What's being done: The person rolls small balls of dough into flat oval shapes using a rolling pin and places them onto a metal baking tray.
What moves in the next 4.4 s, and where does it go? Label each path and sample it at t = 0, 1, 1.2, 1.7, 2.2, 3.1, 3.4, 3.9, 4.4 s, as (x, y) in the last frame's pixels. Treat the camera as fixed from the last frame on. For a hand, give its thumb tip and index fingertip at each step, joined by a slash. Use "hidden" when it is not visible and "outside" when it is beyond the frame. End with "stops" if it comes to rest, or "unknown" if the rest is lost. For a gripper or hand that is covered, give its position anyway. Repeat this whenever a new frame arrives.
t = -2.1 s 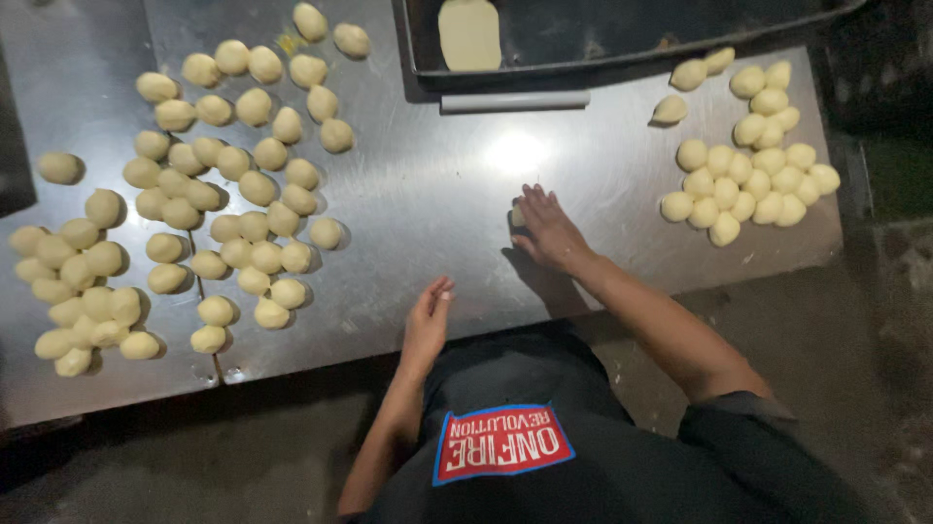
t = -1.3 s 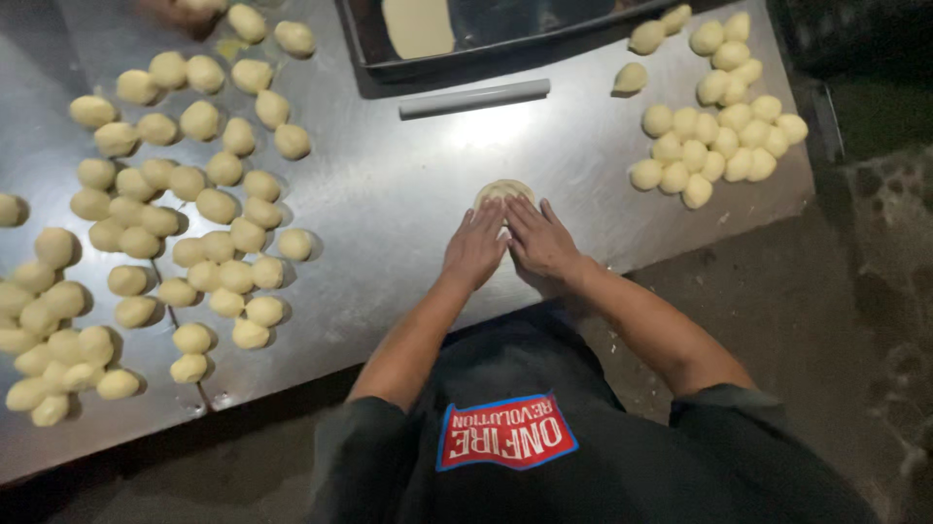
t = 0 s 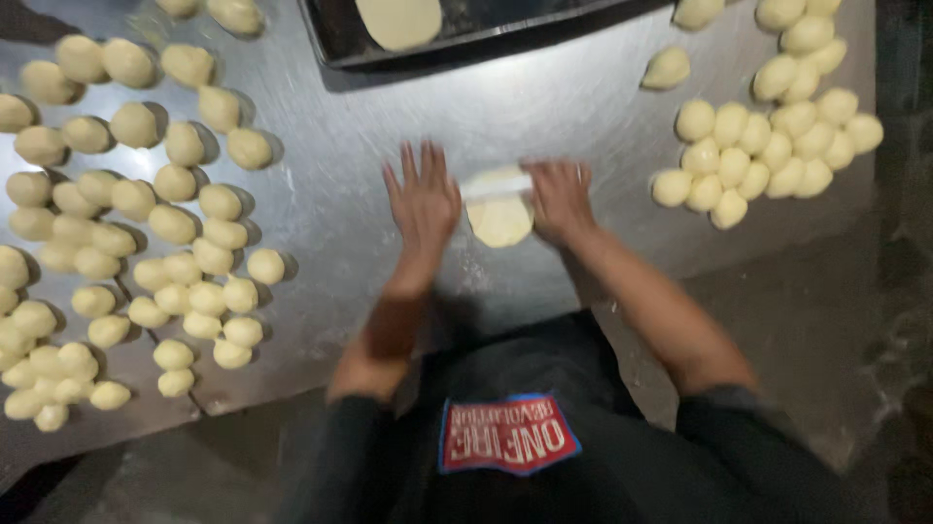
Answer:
gray rolling pin: (493, 186) (510, 265) (499, 238) (502, 216) (470, 141) (494, 135) stops
piece of pale dough: (499, 208) (507, 224) (505, 219) (505, 203) (469, 182) (485, 213) outside outside outside
left hand: (450, 171)/(435, 138) (483, 276)/(465, 244) (469, 245)/(451, 216) (459, 199)/(445, 167) (428, 128)/(416, 99) (495, 223)/(493, 216) outside outside outside
right hand: (527, 189)/(525, 160) (544, 263)/(542, 242) (541, 237)/(534, 218) (538, 223)/(535, 197) (504, 146)/(499, 119) (519, 212)/(509, 222) outside outside outside

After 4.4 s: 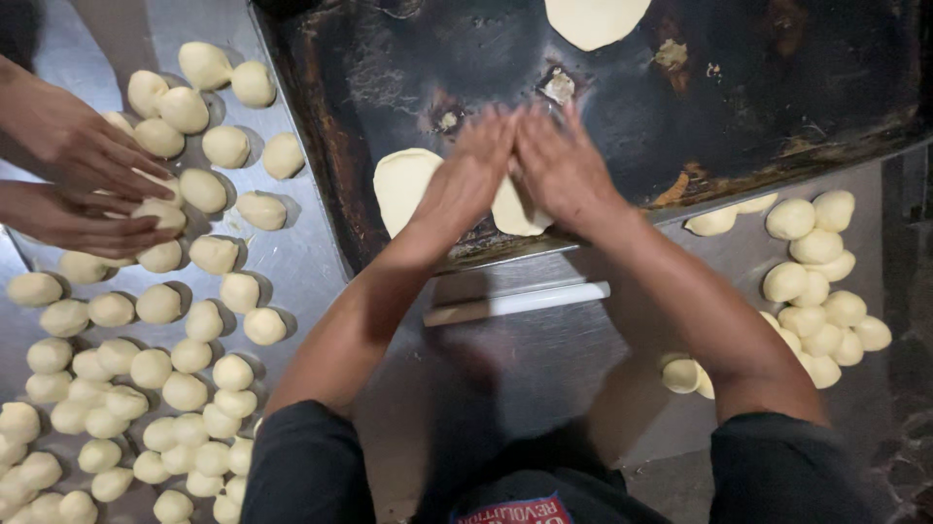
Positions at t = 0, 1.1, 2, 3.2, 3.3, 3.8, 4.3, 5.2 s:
gray rolling pin: (518, 303) (518, 303) (518, 303) (516, 346) (509, 344) (520, 404) (531, 426) (524, 410)
piece of pale dough: (519, 201) (562, 396) stops
piece of pale dough: hidden (516, 420) (531, 420) (519, 407) (515, 407) (523, 393) (532, 413) (524, 415)
left hand: (489, 155)/(506, 108) (402, 515)/(386, 487) (530, 471)/(526, 438) (475, 354)/(460, 325) (471, 348)/(458, 318) (483, 408)/(467, 376) (504, 460)/(488, 430) (494, 439)/(484, 408)
right hand: (522, 156)/(522, 122) (520, 453)/(516, 422) (542, 468)/(538, 435) (544, 384)/(544, 359) (547, 386)/(545, 365) (554, 409)/(564, 382) (572, 461)/(562, 447) (563, 435)/(556, 418)

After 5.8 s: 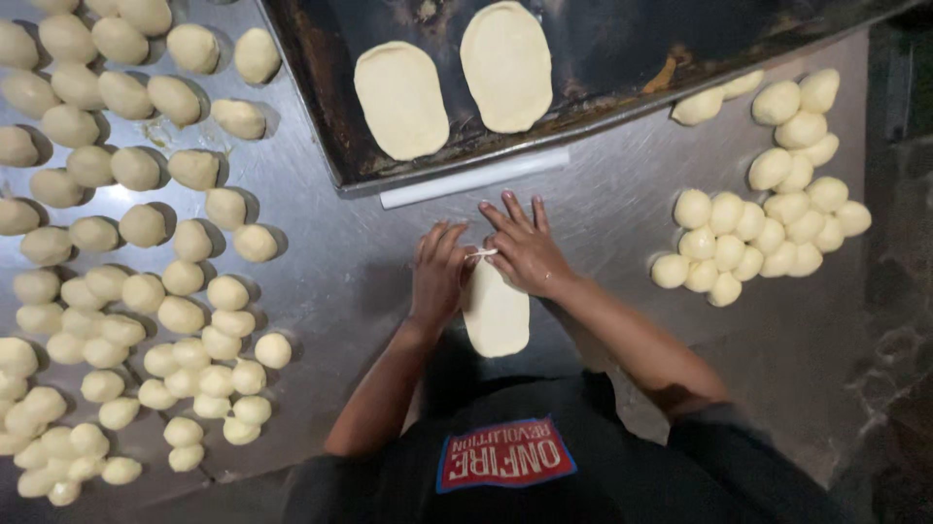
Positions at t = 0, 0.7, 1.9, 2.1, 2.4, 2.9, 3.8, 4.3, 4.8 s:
gray rolling pin: (475, 178) (475, 178) (475, 178) (475, 178) (475, 178) (475, 178) (475, 178) (475, 178) (477, 363)
piece of pale dough: (496, 303) (572, 92) (585, 29) (627, 70) stops
piece of pale dough: (698, 105) hidden (692, 88) (610, 164) (507, 260) (493, 303) (514, 303) (503, 306) (494, 322)
left hand: (480, 258)/(472, 244) (593, 103)/(593, 72) outside (538, 27)/outside (396, 266)/(390, 237) (390, 403)/(384, 379) (520, 360)/(513, 325) (515, 368)/(509, 334) (498, 377)/(492, 351)
right hand: (492, 261)/(492, 238) (638, 92)/(618, 76) (669, 132)/(657, 103) (663, 120)/(656, 99) (527, 281)/(517, 269) (503, 326)/(498, 307) (508, 339)/(503, 305) (521, 364)/(513, 333) (528, 247)/(517, 228)

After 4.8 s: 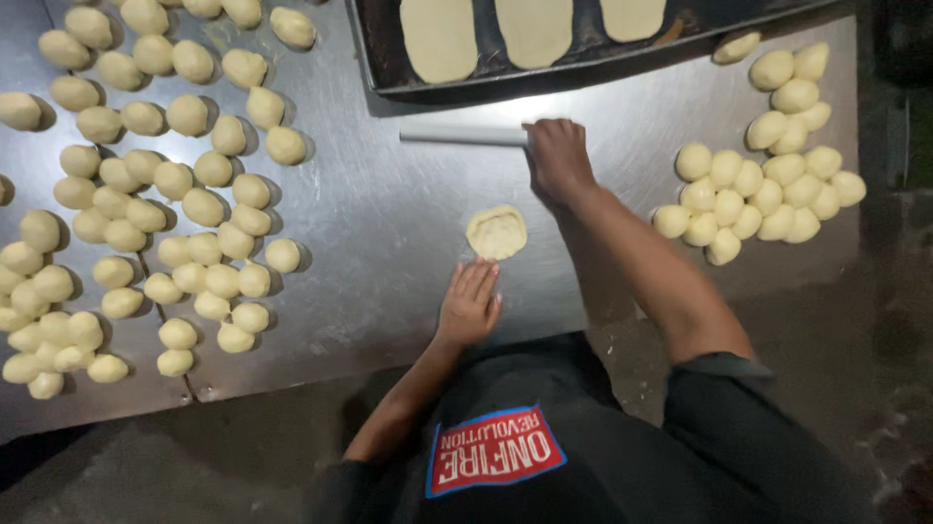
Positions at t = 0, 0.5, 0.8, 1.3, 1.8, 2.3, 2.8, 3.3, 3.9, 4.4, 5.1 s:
gray rolling pin: (478, 134) (483, 156) (491, 203) (516, 265) (488, 185) (504, 277) (462, 154) (475, 112) stops
piece of pale dough: (496, 233) (490, 203) (491, 195) (510, 209) (495, 223) (495, 213) (477, 216) (475, 245) (582, 118) outside outside
left hand: (496, 293)/(492, 261) (439, 136)/(423, 108) (451, 191)/(438, 163) (487, 273)/(471, 240) (439, 165)/(438, 146) (470, 299)/(456, 269) (405, 113)/(404, 100) (447, 185)/(445, 185) (594, 60)/(598, 44) outside outside
right hand: (533, 153)/(524, 130) (516, 158)/(508, 132) (527, 195)/(521, 176) (554, 264)/(552, 240) (523, 189)/(517, 165) (556, 278)/(549, 260) (506, 143)/(501, 118) (461, 189)/(461, 171) (638, 48)/(613, 46) outside outside

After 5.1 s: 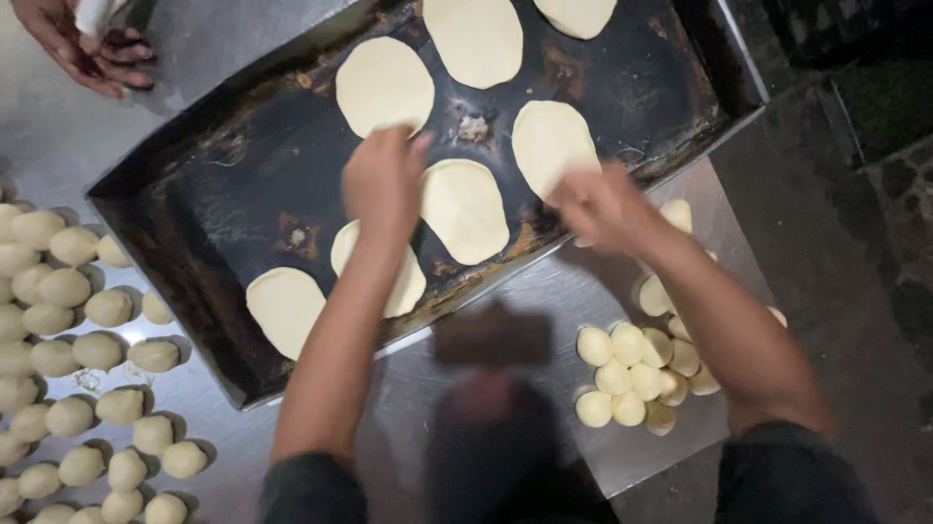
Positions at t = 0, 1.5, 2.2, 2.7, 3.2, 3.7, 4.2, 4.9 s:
gray rolling pin: (397, 344) (397, 344) (397, 344) (397, 344) (397, 344) (397, 344) (397, 344) (455, 459)
piece of pale dough: hidden (501, 439) (496, 435) (468, 438) (479, 458) (477, 436) (474, 448) (468, 458)
left hand: (423, 149)/(409, 136) outside outside outside outside (492, 518)/(478, 488) outside/(488, 506) (411, 486)/(386, 464)
right hand: (566, 200)/(561, 197) outside/(486, 483) (503, 472)/(492, 456) (485, 505)/(474, 472) (475, 507)/(464, 471) (498, 514)/(485, 486) (503, 520)/(488, 501) (476, 470)/(460, 453)

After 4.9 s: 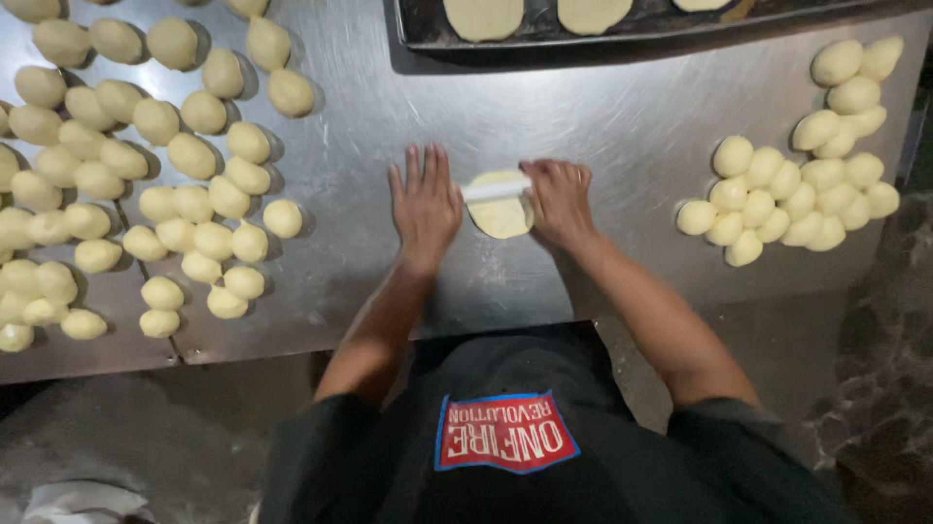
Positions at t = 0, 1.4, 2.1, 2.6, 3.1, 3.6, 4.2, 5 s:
gray rolling pin: (494, 189) (505, 241) (511, 269) (461, 99) (460, 38) stops
piece of pale dough: (500, 204) (510, 214) (509, 198) (475, 189) (476, 206) (547, 273) outside outside
left hand: (452, 177)/(437, 141) (478, 247)/(460, 213) (480, 285)/(469, 251) (420, 89)/(420, 76) (457, 168)/(451, 159) (534, 263)/(541, 239) outside outside
right hand: (528, 187)/(523, 160) (555, 241)/(543, 221) (559, 265)/(553, 246) (512, 128)/(506, 104) (473, 166)/(475, 150) (574, 255)/(553, 247) outside outside

